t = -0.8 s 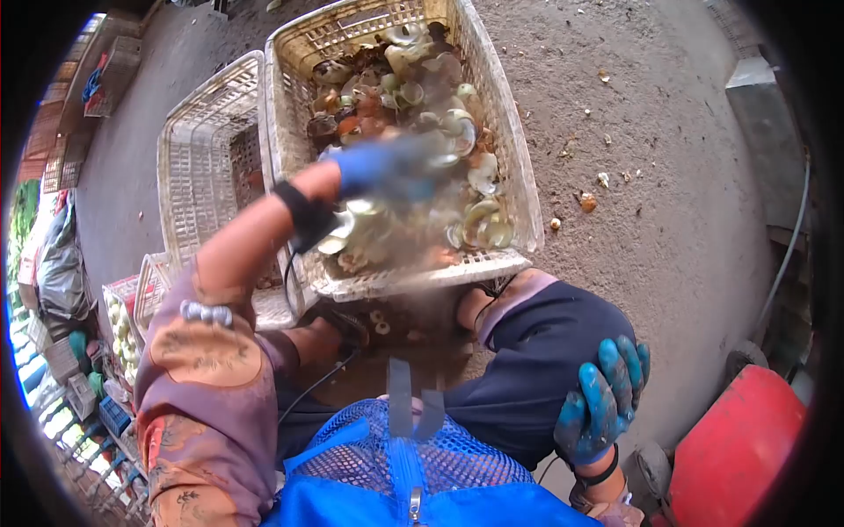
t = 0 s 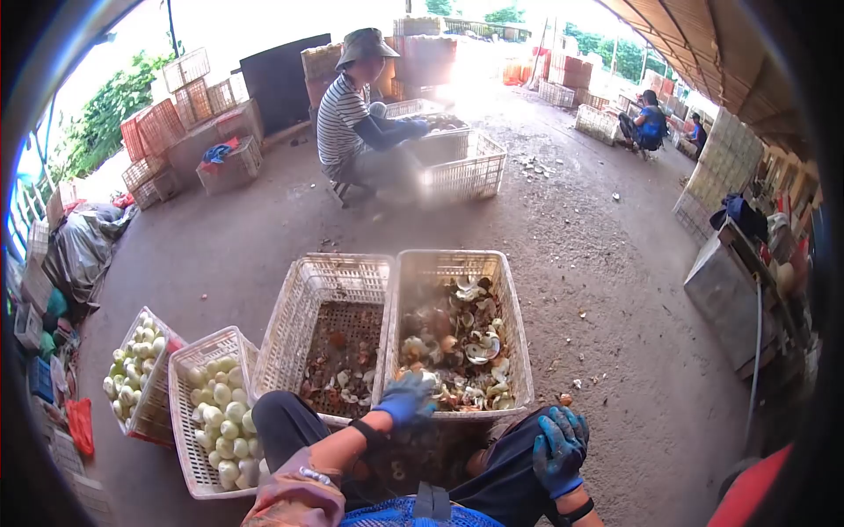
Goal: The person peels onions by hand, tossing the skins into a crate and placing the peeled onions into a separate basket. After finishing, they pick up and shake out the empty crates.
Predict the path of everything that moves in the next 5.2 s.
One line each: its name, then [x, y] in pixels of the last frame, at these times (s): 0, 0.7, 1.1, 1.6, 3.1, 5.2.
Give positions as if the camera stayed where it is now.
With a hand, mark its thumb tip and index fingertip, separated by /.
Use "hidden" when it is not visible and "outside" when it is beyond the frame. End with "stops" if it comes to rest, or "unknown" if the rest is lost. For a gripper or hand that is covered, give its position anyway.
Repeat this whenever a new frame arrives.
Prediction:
white slatted plastic crate, nearly empty: [330, 337] [330, 339] [326, 329] [333, 322] [341, 268] [534, 242]
left hand: [430, 410]/[427, 384] [304, 393]/[317, 394] [299, 372]/[305, 374] [320, 364]/[325, 376] [343, 344]/[345, 336] [460, 184]/[465, 169]
right hand: [541, 438]/[545, 423] [525, 428]/[526, 412] [524, 426]/[525, 411] [517, 421]/[518, 407] [493, 413]/[488, 408] [647, 473]/[642, 475]

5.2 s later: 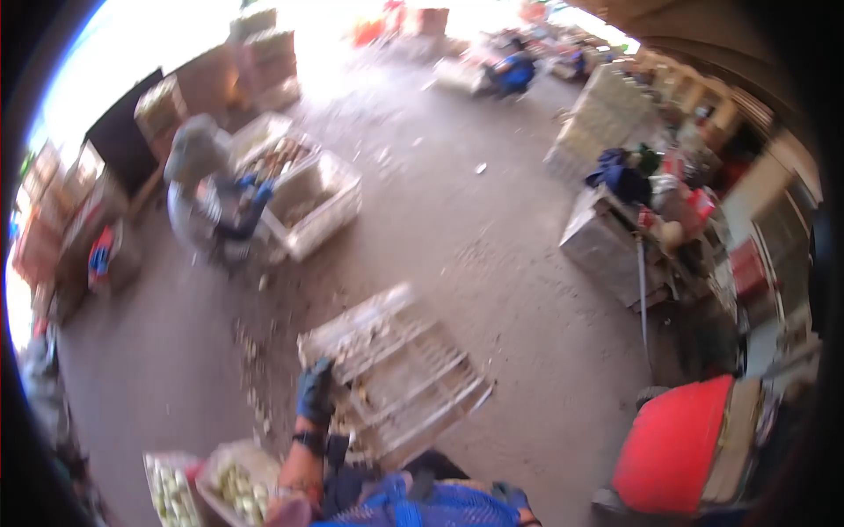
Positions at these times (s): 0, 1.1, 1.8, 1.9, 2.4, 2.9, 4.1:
white slatted plastic crate, nearly empty: [393, 375] [329, 401] [343, 407] [337, 407] [354, 398] [339, 420] [344, 407]
left hand: [331, 378]/[329, 362] [263, 423]/[274, 420] [257, 400]/[266, 401] [256, 399]/[264, 398] [281, 384]/[294, 391] [260, 439]/[269, 438] [262, 446]/[270, 443]
right hand: [492, 490]/[496, 483] [352, 427]/[354, 410] [359, 458]/[363, 441] [367, 450]/[373, 447] [460, 385]/[460, 377] [410, 432]/[416, 430] [441, 367]/[447, 371]

